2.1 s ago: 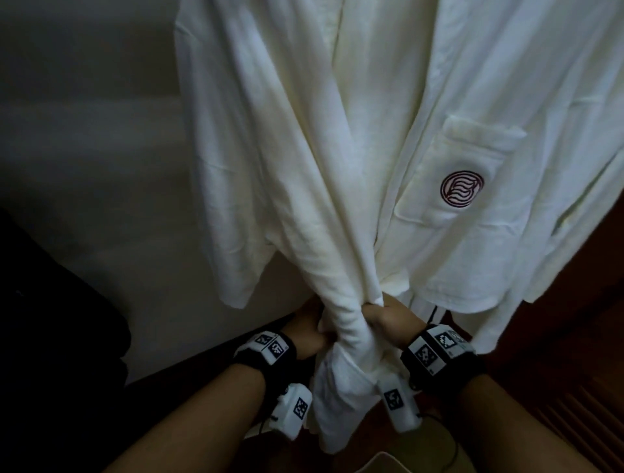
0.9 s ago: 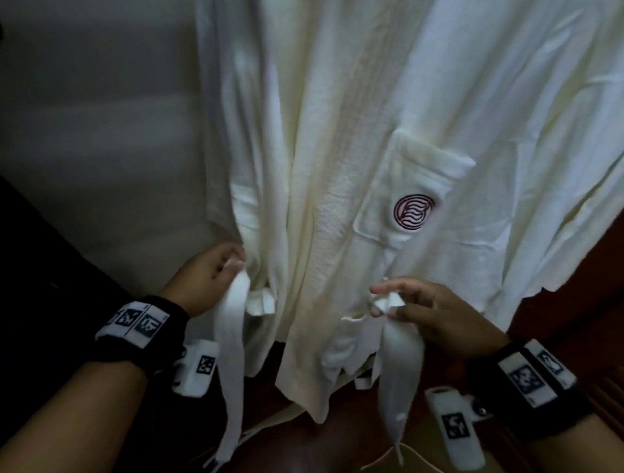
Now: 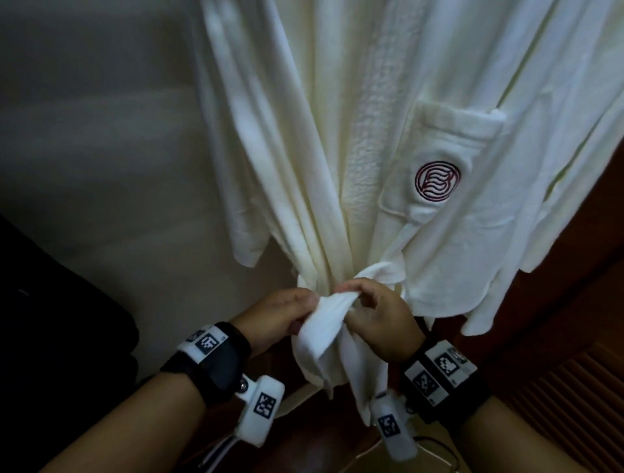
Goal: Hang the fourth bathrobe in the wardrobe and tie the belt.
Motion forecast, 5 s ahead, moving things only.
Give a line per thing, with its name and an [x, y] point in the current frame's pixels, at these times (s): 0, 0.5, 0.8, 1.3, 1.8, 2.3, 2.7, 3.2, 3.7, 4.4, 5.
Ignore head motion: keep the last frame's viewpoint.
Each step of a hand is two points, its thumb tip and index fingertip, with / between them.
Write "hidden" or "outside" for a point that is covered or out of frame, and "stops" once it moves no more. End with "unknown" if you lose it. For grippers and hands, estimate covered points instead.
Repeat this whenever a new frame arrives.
white bathrobe with red logo: [341, 176] [325, 177] [321, 180] [317, 171] [308, 189] [310, 185] [315, 190] [308, 181] [298, 158] outside outside
white bathrobe belt: [331, 307] [335, 288] [326, 289] [306, 282] [296, 315] [294, 336] [299, 334] [306, 297] [303, 254] hidden hidden
left hand: [322, 301]/[323, 308] [325, 290]/[323, 288] [303, 287]/[302, 287] [264, 295]/[265, 293] [263, 320]/[265, 319] [263, 330]/[261, 330] [268, 326]/[266, 324] [287, 293]/[285, 297] [210, 257]/[204, 256] outside outside
right hand: [339, 309]/[335, 283] [335, 330]/[341, 299] [325, 325]/[325, 313] [362, 240]/[334, 221] [278, 158]/[274, 151] [296, 261]/[290, 265] [298, 294]/[294, 301] [311, 307]/[308, 285] [393, 249]/[398, 277] outside outside

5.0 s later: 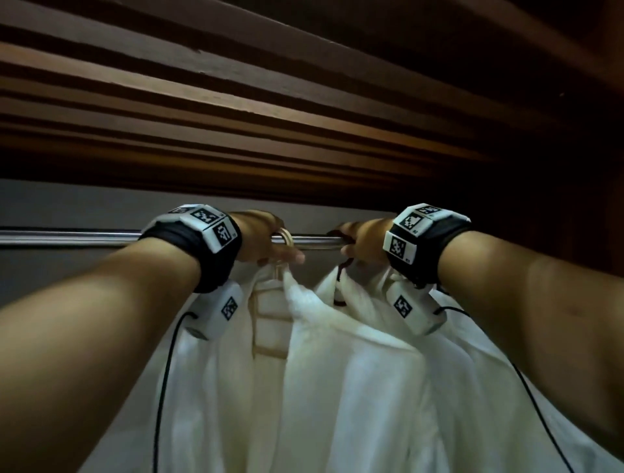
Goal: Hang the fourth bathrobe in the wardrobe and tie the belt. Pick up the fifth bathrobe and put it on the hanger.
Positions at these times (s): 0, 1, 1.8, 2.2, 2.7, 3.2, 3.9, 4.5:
white bathrobe with red logo: [307, 385] [341, 448] hidden hidden hidden hidden hidden hidden
left hand: [307, 259]/[278, 256] [472, 256]/[440, 255] unknown
right hand: [342, 248]/[337, 228] outside unknown

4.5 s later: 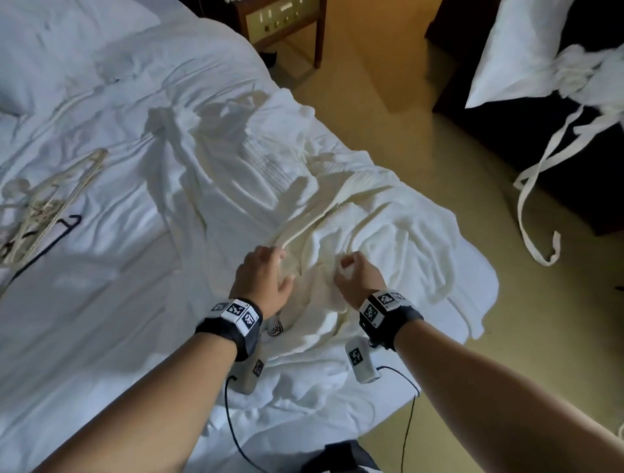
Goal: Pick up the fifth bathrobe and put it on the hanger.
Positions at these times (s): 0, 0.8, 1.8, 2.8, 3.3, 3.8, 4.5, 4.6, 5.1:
white bathrobe with red logo: [351, 263] [343, 278] [302, 431] [302, 405] outside [179, 448] [273, 370] [305, 337] [279, 415]
left hand: [293, 279]/[283, 256] [270, 368]/[277, 345] outside outside unknown
right hand: [334, 263]/[342, 265] [334, 357]/[322, 341] outside outside outside outside/[146, 415] [326, 221]/[307, 190] [426, 193]/[414, 160] [363, 380]/[358, 352]

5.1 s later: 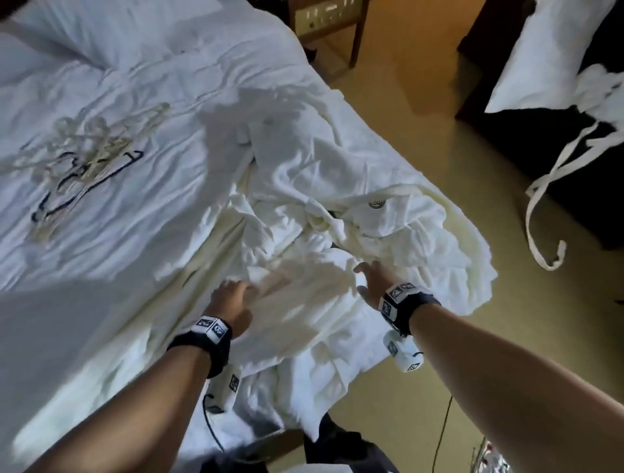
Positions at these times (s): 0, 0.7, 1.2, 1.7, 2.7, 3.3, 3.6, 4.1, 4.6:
white bathrobe with red logo: [288, 302] [202, 321] outside [3, 347] [30, 332] outside outside outside outside
cream plastic hanger: [97, 174] [97, 174] [97, 174] [97, 174] [98, 166] outside outside outside outside
left hand: [249, 310]/[252, 287] [89, 448]/[94, 431] outside outside outside outside outside outside outside
right hand: [357, 286]/[356, 269] [192, 418]/[156, 371] outside [5, 320]/[8, 301] [16, 235]/[25, 231] outside outside outside outside

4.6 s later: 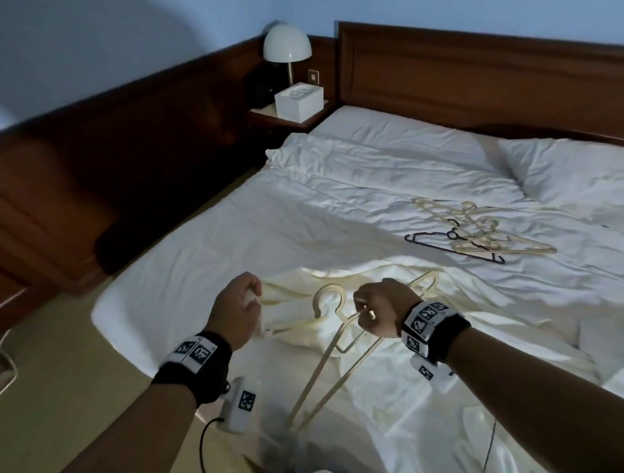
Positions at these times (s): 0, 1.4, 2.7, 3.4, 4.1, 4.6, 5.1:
white bathrobe with red logo: [400, 351] [382, 339] [371, 397] [376, 392] [370, 384] [201, 358] outside
cream plastic hanger: [351, 336] [415, 277] [370, 339] [361, 326] [309, 338] [38, 313] hidden
left hand: [250, 306]/[261, 296] [327, 246]/[306, 262] [336, 285]/[320, 278] [352, 323]/[337, 300] [294, 319]/[289, 311] [128, 275]/[134, 249] outside
right hand: [361, 315]/[362, 313] [418, 253]/[440, 262] [362, 302]/[380, 328] [348, 302]/[365, 311] [370, 298]/[363, 285] [152, 276]/[173, 236] outside

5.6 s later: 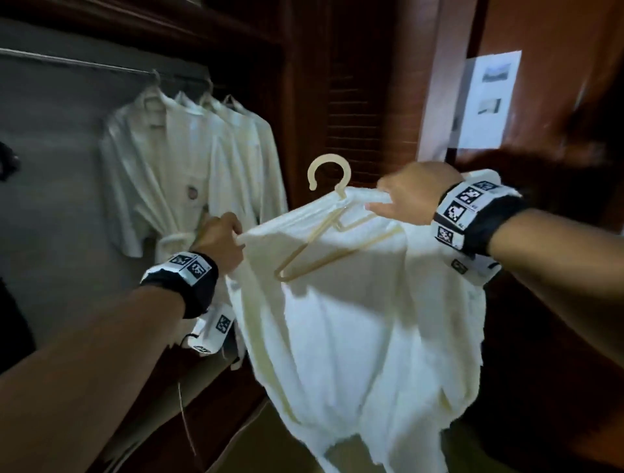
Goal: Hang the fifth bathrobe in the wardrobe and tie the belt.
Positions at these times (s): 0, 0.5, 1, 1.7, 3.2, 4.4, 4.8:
white bathrobe with red logo: [366, 322] [253, 239] [153, 179] [133, 167] [128, 161] [139, 195] [151, 207]
cream plastic hanger: [343, 226] [222, 182] [138, 130] [118, 137] [119, 108] [119, 124] hidden
left hand: [241, 245]/[240, 237] [215, 160]/[207, 167] [108, 122]/[100, 130] [89, 121]/[88, 125] [97, 92]/[96, 104] [126, 216]/[110, 200] [165, 266]/[162, 257]
right hand: [367, 203]/[387, 200] [236, 172]/[251, 176] [145, 115]/[164, 122] [135, 113]/[140, 121] [125, 102]/[143, 110] [163, 216]/[162, 195] [179, 233]/[181, 225]

